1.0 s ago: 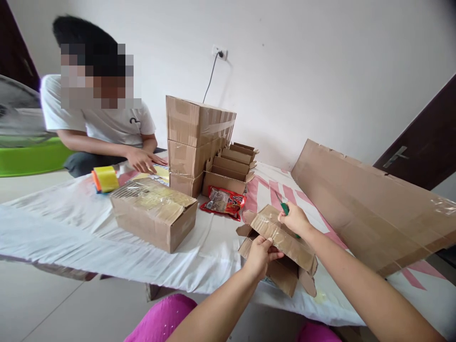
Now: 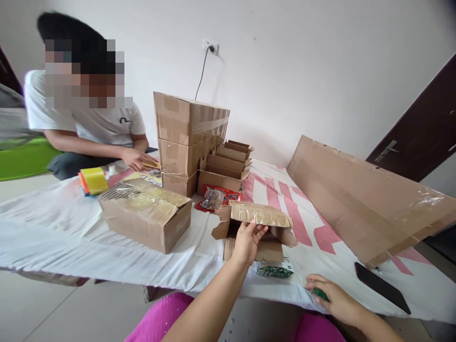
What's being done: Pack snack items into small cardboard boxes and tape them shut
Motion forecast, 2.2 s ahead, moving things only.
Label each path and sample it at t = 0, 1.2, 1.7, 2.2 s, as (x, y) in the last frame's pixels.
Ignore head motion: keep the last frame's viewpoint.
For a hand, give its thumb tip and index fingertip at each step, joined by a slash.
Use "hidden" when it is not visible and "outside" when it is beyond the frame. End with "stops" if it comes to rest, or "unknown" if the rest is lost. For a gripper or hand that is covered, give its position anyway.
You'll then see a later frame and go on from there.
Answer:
small open cardboard box: (255, 234) (236, 231) (248, 212) hidden
green utility knife: (321, 294) (316, 269) (325, 268) (332, 274)
left hand: (258, 218)/(255, 219) (250, 224)/(237, 218) (259, 220)/(250, 203) unknown
right hand: (317, 295)/(306, 287) (316, 269)/(315, 266) (319, 267)/(322, 264) (316, 290)/(307, 279)

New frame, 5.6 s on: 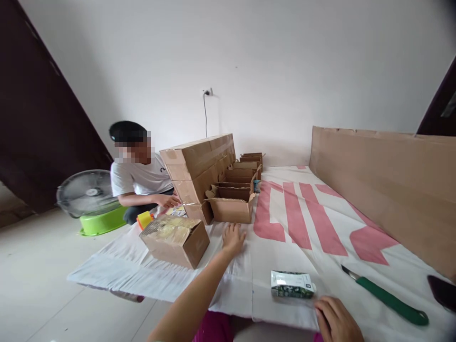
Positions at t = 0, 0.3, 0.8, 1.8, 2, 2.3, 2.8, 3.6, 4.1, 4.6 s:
green and white snack carton: (292, 286) (292, 286) (289, 181) (273, 255) (274, 256) (246, 248) (231, 238) (229, 226) stops
taped cardboard box with purple contents: (175, 240) (175, 240) (175, 240) (175, 240) (175, 240) (175, 240) (175, 240) (175, 240) (176, 244) (281, 276)
left hand: (244, 236)/(242, 227) (276, 308)/(275, 268) (277, 189)/(274, 178) (265, 267)/(263, 244) (266, 267)/(263, 245) (235, 255)/(236, 239) (237, 254)/(237, 242) (236, 267)/(239, 255) (149, 225)/(150, 226) (244, 259)/(241, 248)
right hand: (318, 313)/(315, 308) (317, 306)/(317, 285) (305, 186)/(302, 179) (290, 261)/(289, 253) (290, 261)/(289, 253) (291, 259)/(290, 257) (290, 260)/(290, 262) (291, 260)/(291, 260) (290, 260)/(290, 261) (309, 252)/(306, 251)

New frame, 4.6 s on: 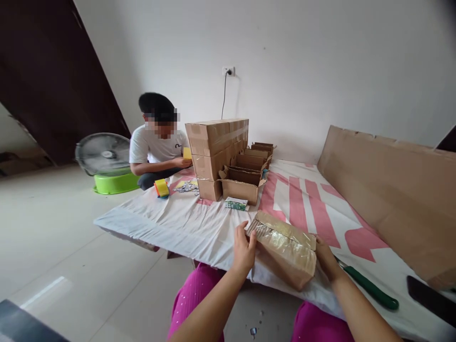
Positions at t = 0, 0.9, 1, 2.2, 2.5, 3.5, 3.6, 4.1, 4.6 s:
green utility knife: (367, 286) hidden hidden hidden (296, 235) (345, 240) (349, 241) (341, 280) (364, 292)
left hand: (252, 231)/(249, 222) (267, 244)/(267, 232) (267, 244)/(267, 233) (267, 245)/(267, 235) (267, 246)/(268, 235) (265, 247)/(268, 236) (264, 246)/(265, 235) (258, 225)/(258, 222) (259, 229)/(261, 219)
right hand: (308, 237)/(304, 236) (280, 224)/(269, 218) (275, 225)/(264, 223) (282, 230)/(278, 233) (299, 234)/(296, 233) unknown

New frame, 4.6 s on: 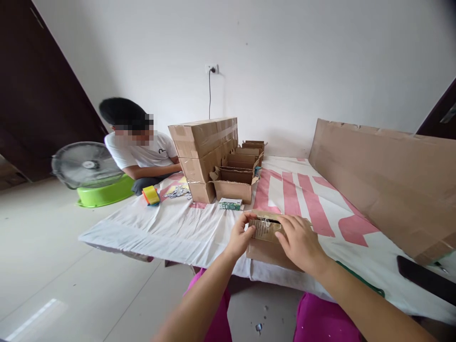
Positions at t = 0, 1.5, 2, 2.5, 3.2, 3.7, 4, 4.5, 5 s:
left hand: (253, 228)/(254, 218) (257, 228)/(258, 231) (258, 227)/(252, 223) (263, 233)/(263, 229) (266, 236)/(264, 227) (268, 231)/(265, 229) (267, 229)/(265, 228) (267, 226)/(266, 225) (262, 230)/(265, 229)
right hand: (280, 230)/(276, 220) (274, 229)/(269, 224) (273, 231)/(269, 225) (265, 227)/(264, 232) (279, 236)/(270, 228) (282, 232)/(285, 235) (284, 225)/(284, 234) (278, 245)/(275, 235) (284, 246)/(288, 229)

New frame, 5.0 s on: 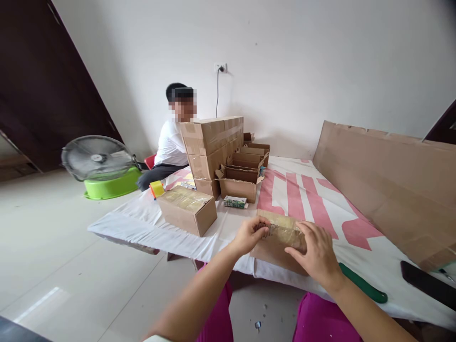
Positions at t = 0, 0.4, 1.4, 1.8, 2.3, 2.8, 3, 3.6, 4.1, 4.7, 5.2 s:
left hand: (267, 228)/(270, 227) (261, 253)/(267, 254) (261, 217)/(267, 215) (258, 211)/(263, 213) (260, 210)/(264, 210) (268, 219)/(268, 214) (267, 223)/(267, 221) stops
right hand: (289, 244)/(294, 228) (308, 263)/(300, 263) (279, 223)/(271, 213) (271, 213)/(264, 214) (267, 210)/(266, 213) (277, 227)/(273, 210) (289, 226)/(284, 220) (281, 221)/(280, 222) (279, 222)/(278, 223) (283, 214)/(281, 218) (298, 218)/(295, 219)

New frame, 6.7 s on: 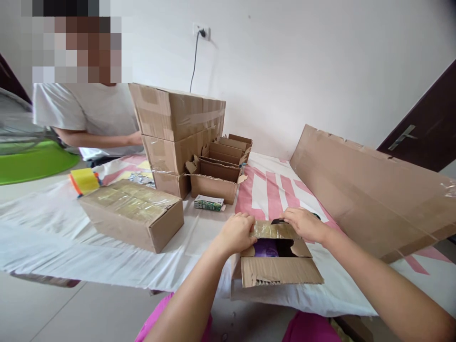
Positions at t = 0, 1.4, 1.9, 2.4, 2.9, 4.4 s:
green utility knife: (294, 219) (282, 207) (283, 211) (291, 221) (294, 217) (293, 215)
right hand: (285, 219)/(278, 222) (267, 219)/(272, 217) (268, 223)/(273, 223) (272, 237)/(277, 235) (275, 218)/(279, 220) (273, 220)/(278, 219)

